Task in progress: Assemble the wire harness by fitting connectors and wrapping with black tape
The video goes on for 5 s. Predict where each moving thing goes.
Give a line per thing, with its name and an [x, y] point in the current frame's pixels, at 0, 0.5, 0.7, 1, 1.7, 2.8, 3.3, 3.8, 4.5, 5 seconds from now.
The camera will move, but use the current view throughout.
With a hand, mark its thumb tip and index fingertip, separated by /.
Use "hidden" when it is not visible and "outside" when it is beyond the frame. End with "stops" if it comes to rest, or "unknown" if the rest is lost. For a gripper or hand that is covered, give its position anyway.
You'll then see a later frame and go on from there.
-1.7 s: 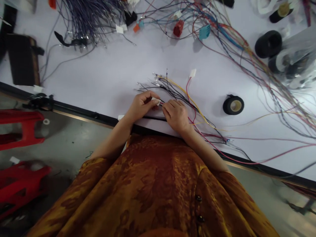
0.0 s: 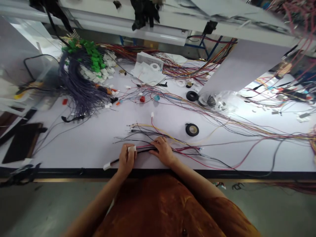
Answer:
long thin dark wire: hidden hidden hidden hidden [213, 114] [220, 105] [250, 104] [213, 152] [218, 142] [202, 156]
left hand: [135, 147]/[135, 148] [135, 140]/[133, 142] [124, 113]/[125, 114] [141, 90]/[142, 90] [149, 89]/[147, 89] [149, 92]/[147, 91] [147, 93]/[145, 92] unknown
right hand: [149, 151]/[149, 143] [151, 145]/[152, 147] [151, 145]/[150, 145] [154, 143]/[152, 144] [212, 115]/[209, 117] [217, 109]/[217, 111] [255, 109]/[249, 110] [230, 150]/[229, 148] [235, 154]/[233, 154] [133, 147]/[131, 147]

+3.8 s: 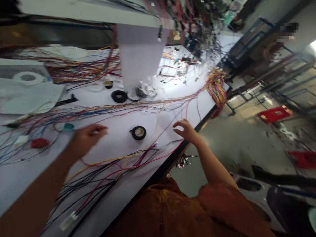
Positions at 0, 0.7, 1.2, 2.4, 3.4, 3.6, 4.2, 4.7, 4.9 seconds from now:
wire harness with white connectors: [114, 176] [114, 176] [114, 176] [110, 176] [112, 179] [112, 181] [113, 181] stops
long thin dark wire: [165, 141] [163, 133] [150, 176] [145, 168] [149, 165] [150, 164] [150, 158] stops
right hand: [174, 130]/[173, 129] [180, 128]/[179, 128] outside [80, 205]/[84, 206] [85, 206]/[91, 206] [85, 206]/[90, 206] [87, 205]/[91, 206] [87, 204]/[91, 204] [85, 206]/[90, 205]

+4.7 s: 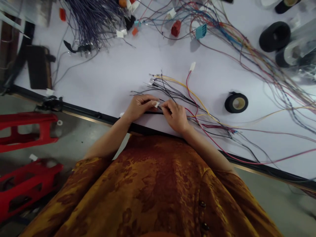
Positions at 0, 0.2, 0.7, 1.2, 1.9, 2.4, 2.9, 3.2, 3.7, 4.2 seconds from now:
wire harness with white connectors: [175, 113] [175, 114] [176, 113] [175, 111] [177, 107] [182, 104] [176, 102] [182, 98] [178, 105] [182, 103]
black tape roll with tan core: [236, 103] [236, 103] [236, 103] [236, 103] [236, 103] [198, 92] [175, 100] [179, 92] [187, 102] [175, 95]
left hand: [157, 102]/[158, 101] [158, 104]/[159, 102] [159, 102]/[159, 101] [156, 101]/[156, 99] [157, 92]/[154, 91] [162, 91]/[158, 89] [166, 84]/[162, 84] [175, 102]/[173, 96] [167, 91]/[162, 88] [177, 121]/[182, 117]
right hand: [162, 106]/[161, 109] [160, 106]/[160, 109] [161, 105]/[160, 107] [161, 105]/[161, 104] [181, 104]/[178, 99] [207, 88]/[206, 82] [173, 98]/[172, 91] [177, 96]/[177, 95] [188, 107]/[192, 90] [176, 93]/[180, 89]

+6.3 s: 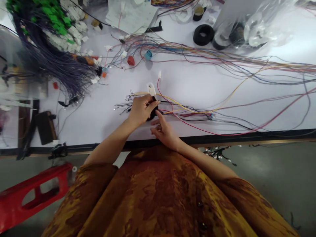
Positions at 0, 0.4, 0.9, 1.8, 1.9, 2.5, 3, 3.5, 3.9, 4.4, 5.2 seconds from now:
wire harness with white connectors: [159, 111] [164, 116] [165, 113] [165, 116] [167, 119] [160, 111] [157, 112] [159, 115] [163, 118] [158, 111] [157, 112]
black tape roll with tan core: [152, 112] [162, 106] [174, 110] [162, 106] [162, 106] [154, 100] [162, 103] [162, 113] [170, 116] [177, 105] [189, 88]
left hand: [160, 101]/[157, 106] [159, 120]/[159, 122] [159, 113]/[161, 112] [169, 111]/[168, 113] [170, 116]/[170, 116] [156, 114]/[160, 114] [152, 111]/[153, 112] [156, 108]/[156, 110] [165, 118]/[164, 115] [158, 107]/[158, 110] [153, 112]/[155, 112]
right hand: [154, 127]/[155, 114] [164, 106]/[167, 97] [176, 112]/[180, 103] [157, 127]/[157, 122] [163, 127]/[163, 128] [163, 111]/[163, 111] [164, 101]/[163, 96] [161, 117]/[160, 107] [168, 119]/[167, 115] unknown

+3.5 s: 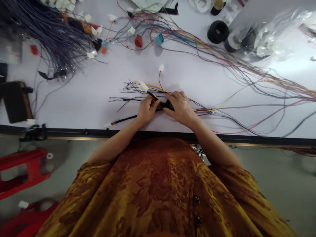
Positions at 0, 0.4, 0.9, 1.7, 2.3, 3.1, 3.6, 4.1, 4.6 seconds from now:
wire harness with white connectors: [162, 107] [166, 111] [162, 103] [161, 104] [161, 105] [159, 107] [156, 112] [158, 108] [160, 108]
black tape roll with tan core: [168, 105] [174, 110] [183, 100] [197, 84] stops
left hand: [161, 100]/[160, 102] [168, 111]/[168, 108] [163, 99]/[162, 101] [158, 103]/[159, 104] [161, 98]/[161, 99] [144, 101]/[144, 103] [137, 120]/[142, 115] [132, 115]/[141, 111] [154, 110]/[155, 108]
right hand: [165, 109]/[164, 99] [171, 112]/[170, 108] unknown

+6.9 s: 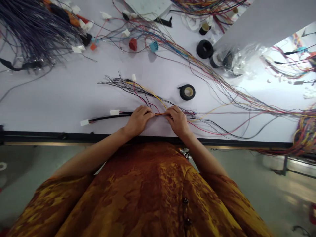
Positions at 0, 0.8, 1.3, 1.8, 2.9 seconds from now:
left hand: [153, 116]/[156, 116] [152, 115]/[157, 117] [152, 103]/[153, 99] [157, 98]/[159, 94] [151, 107]/[150, 105]
right hand: [166, 115]/[163, 114] [172, 107]/[173, 109] [174, 113]/[174, 109] [172, 109]/[173, 103] [186, 102]/[188, 103]

